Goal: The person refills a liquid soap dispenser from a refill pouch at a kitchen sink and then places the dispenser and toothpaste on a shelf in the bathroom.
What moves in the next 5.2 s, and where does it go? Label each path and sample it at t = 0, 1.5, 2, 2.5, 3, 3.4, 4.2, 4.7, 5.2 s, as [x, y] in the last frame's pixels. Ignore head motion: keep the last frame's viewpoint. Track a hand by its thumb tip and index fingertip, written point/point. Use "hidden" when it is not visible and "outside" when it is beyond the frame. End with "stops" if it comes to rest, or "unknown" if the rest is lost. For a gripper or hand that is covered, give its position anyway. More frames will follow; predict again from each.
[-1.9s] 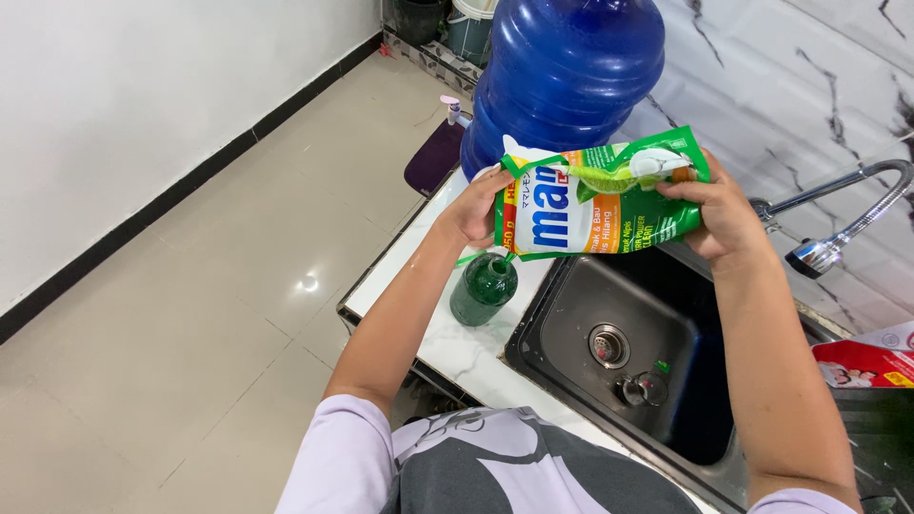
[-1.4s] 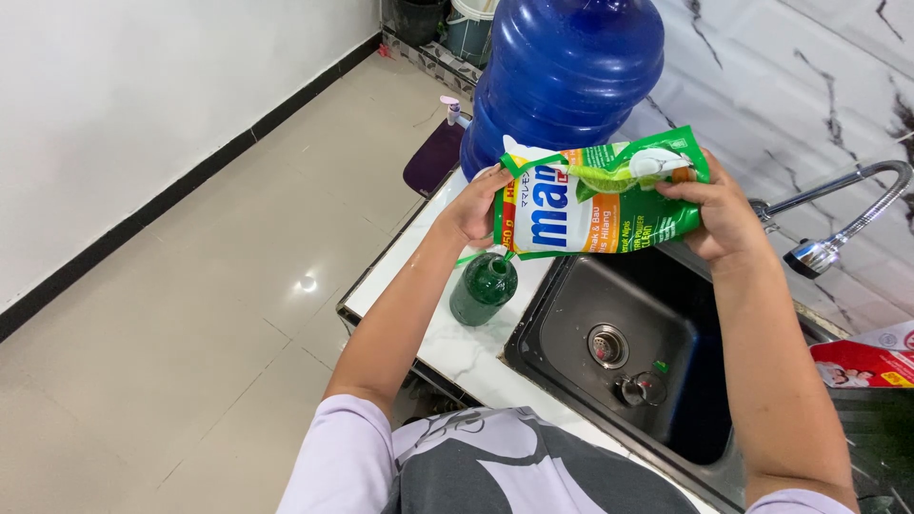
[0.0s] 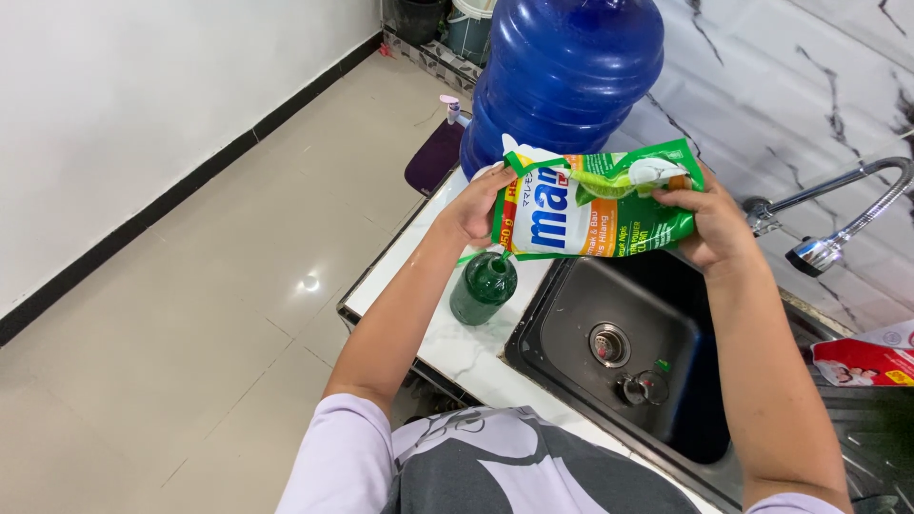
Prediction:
green Mama soap refill pouch: [596, 203] [592, 211] [594, 212] [595, 213] [595, 214] [592, 217] [592, 220] [578, 243] [564, 256]
left hand: [519, 165]/[537, 167] [518, 169]/[536, 175] [521, 171]/[538, 176] [520, 172]/[538, 178] [520, 175]/[538, 177] [522, 177]/[540, 181] [525, 178]/[541, 185] [540, 185]/[546, 197] [549, 196]/[555, 209]
right hand: [661, 194]/[664, 154] [657, 202]/[660, 169] [657, 203]/[665, 166] [660, 204]/[665, 169] [661, 205]/[667, 170] [656, 209]/[665, 177] [656, 214]/[662, 182] [637, 246]/[631, 233] [617, 266]/[608, 253]

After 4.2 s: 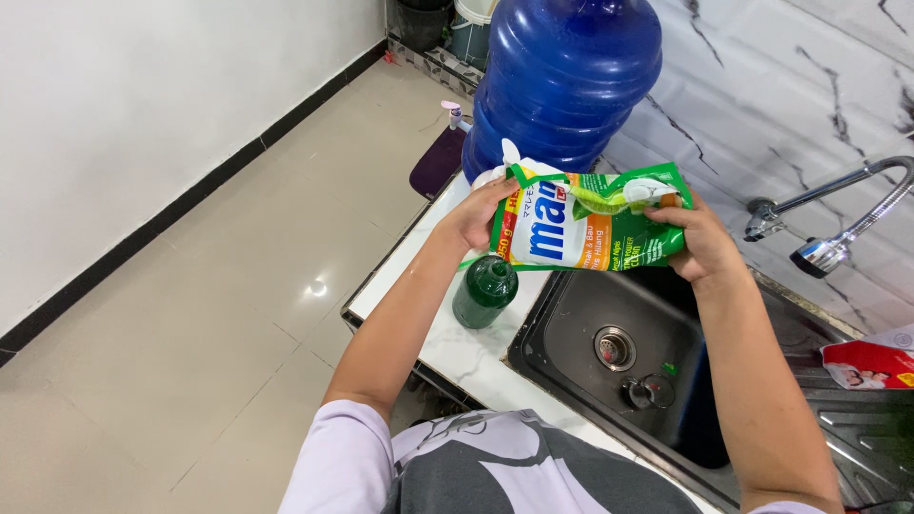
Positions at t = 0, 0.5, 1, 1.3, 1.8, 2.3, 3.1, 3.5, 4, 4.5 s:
green Mama soap refill pouch: [588, 218] [575, 241] [562, 254] [561, 257] [555, 271] [541, 284] [586, 289] [620, 321] [818, 383] outside
left hand: [519, 177]/[537, 184] [535, 184]/[541, 196] [545, 195]/[552, 208] [543, 201]/[550, 210] [576, 219]/[567, 232] [582, 257]/[575, 258] [581, 277]/[565, 232] [647, 283]/[636, 283] [820, 354]/[808, 333] outside/[904, 416]
right hand: [652, 210]/[658, 177] [634, 243]/[629, 230] [615, 263]/[607, 250] [619, 269]/[613, 254] [589, 294]/[579, 278] [578, 294]/[619, 259] [658, 273]/[639, 274] [721, 304]/[701, 300] outside outside

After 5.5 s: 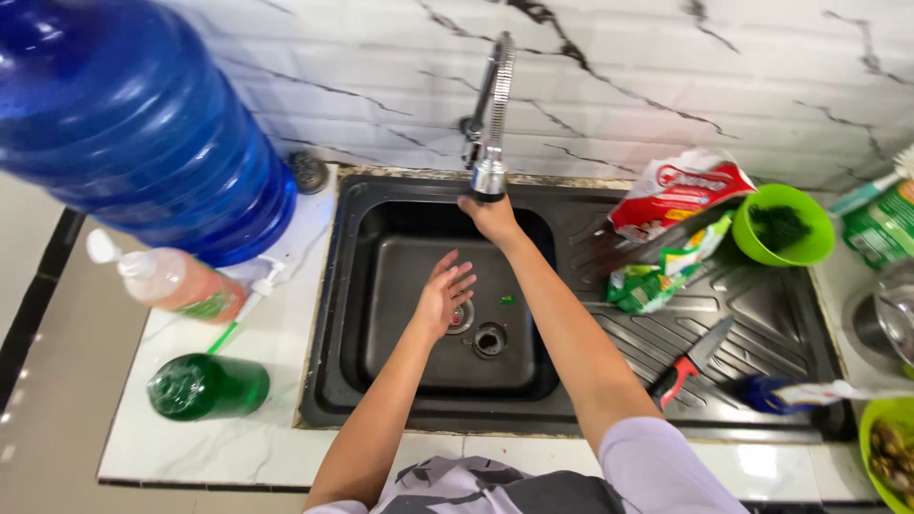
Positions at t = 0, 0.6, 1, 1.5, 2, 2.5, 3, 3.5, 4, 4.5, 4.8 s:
green soap dispenser bottle: [208, 387] [208, 387] [208, 387] [208, 387] [208, 387] [208, 387] [208, 387] [208, 387] [208, 387] [207, 356] [203, 351]
white dispenser pump with tube: [263, 287] [263, 287] [263, 287] [263, 287] [263, 287] [217, 307] [279, 277] [343, 231] [268, 255] [75, 387] [100, 388]
chrome faucet handle: [470, 160] [422, 154] [422, 154] [422, 154] [423, 134] [421, 156] stops
left hand: [454, 269]/[456, 252] [429, 216]/[447, 204] [467, 209]/[496, 210] [466, 200]/[465, 199] [419, 235]/[396, 210] [238, 282]/[202, 268] [262, 295]/[260, 275] [174, 393]/[131, 370] [86, 446]/[47, 432] [117, 452]/[43, 416] [114, 441]/[50, 410]
right hand: [457, 200]/[490, 143] [445, 224]/[447, 213] [442, 229]/[436, 202] [464, 184]/[461, 187] [453, 128]/[441, 124] [357, 285]/[353, 279] [272, 284]/[267, 279] [311, 251]/[323, 234] [182, 299]/[194, 267] outside outside

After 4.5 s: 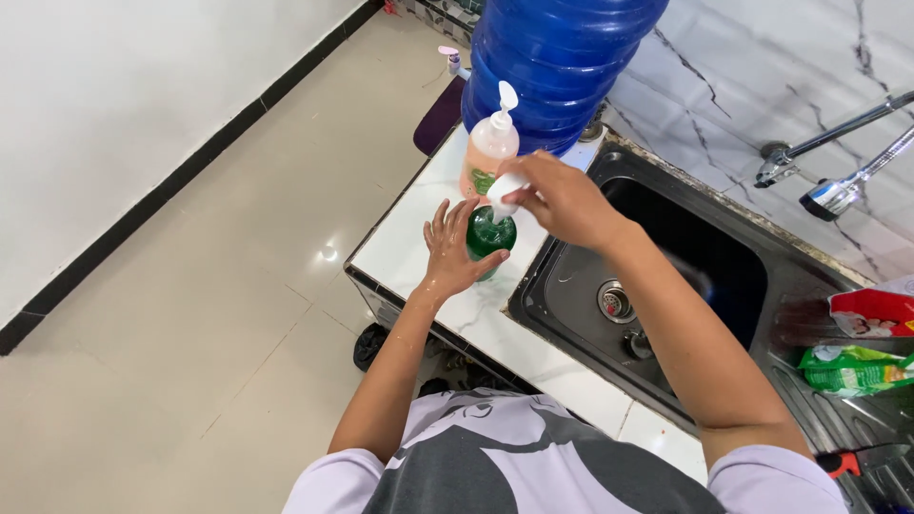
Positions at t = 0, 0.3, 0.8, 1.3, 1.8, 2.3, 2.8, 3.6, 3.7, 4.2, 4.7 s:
white dispenser pump with tube: [506, 196] [482, 207] [482, 190] [488, 197] [493, 205] [498, 196] [500, 200] [507, 202] [504, 203] [500, 209] [501, 211]
right hand: [517, 191]/[510, 160] [485, 224]/[482, 164] [474, 217]/[497, 198] [494, 219]/[492, 203] [496, 225]/[490, 205] [473, 213]/[507, 211] [474, 229]/[504, 203] [486, 222]/[513, 217] [482, 213]/[504, 200] [486, 224]/[517, 214] [483, 239]/[513, 229]

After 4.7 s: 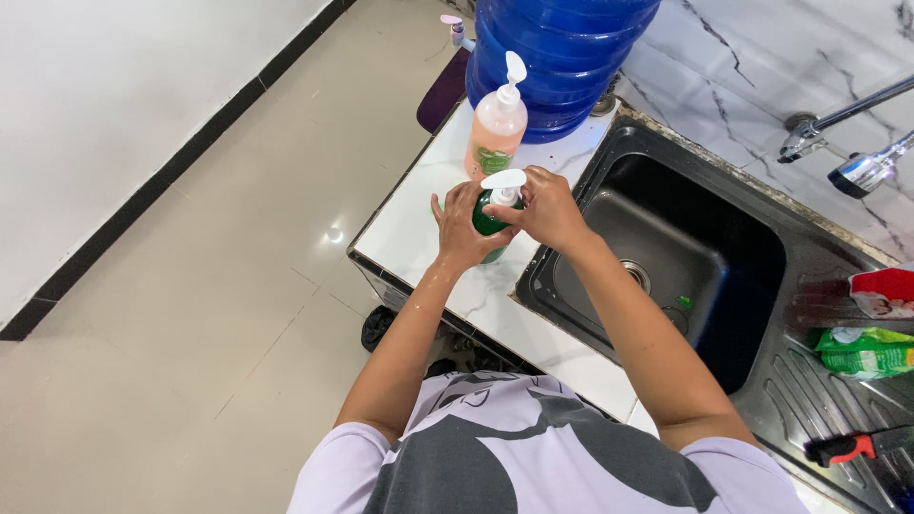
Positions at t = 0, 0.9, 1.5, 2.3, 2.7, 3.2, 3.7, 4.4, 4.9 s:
green soap dispenser bottle: [491, 223] [494, 233] [535, 282] outside outside outside outside outside hidden
white dispenser pump with tube: [504, 187] [511, 199] [601, 279] outside outside outside outside hidden hidden
left hand: [518, 236]/[490, 185] [513, 264]/[468, 197] [490, 265]/[487, 252] [887, 413]/[861, 403] outside outside outside [841, 362]/[826, 317] [613, 289]/[607, 256]
right hand: [487, 217]/[518, 205] [488, 211]/[517, 195] [576, 271]/[585, 274] outside outside outside outside [898, 366]/[892, 347] [629, 239]/[630, 211]

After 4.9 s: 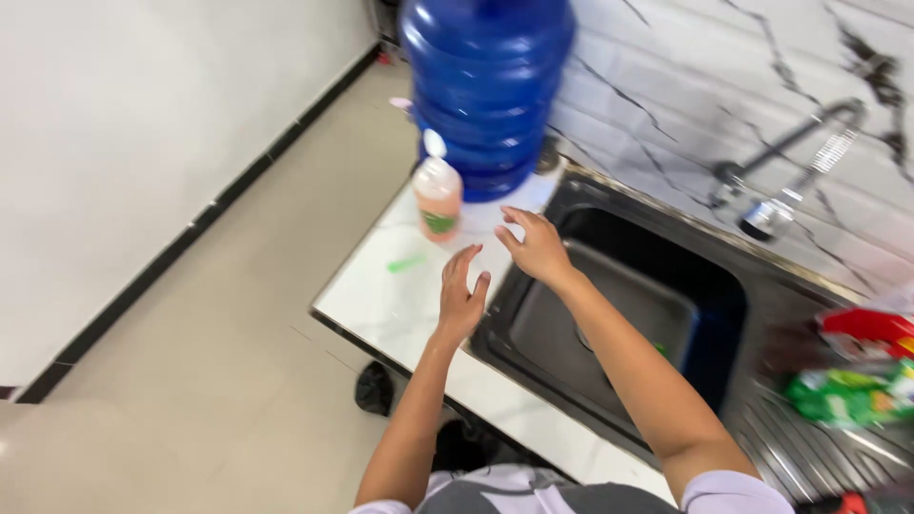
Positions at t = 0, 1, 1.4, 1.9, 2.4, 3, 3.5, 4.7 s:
peach soap pump bottle: [437, 197] [434, 194] [361, 162] [293, 151] [294, 95] outside outside outside
left hand: [487, 277]/[479, 248] [399, 243]/[395, 223] [313, 204]/[315, 188] [269, 161]/[292, 168] [271, 100]/[294, 114] outside outside outside
right hand: [498, 233]/[502, 211] [420, 149]/[427, 158] [334, 104]/[342, 116] [222, 68]/[233, 79] [228, 0]/[238, 21] outside outside outside

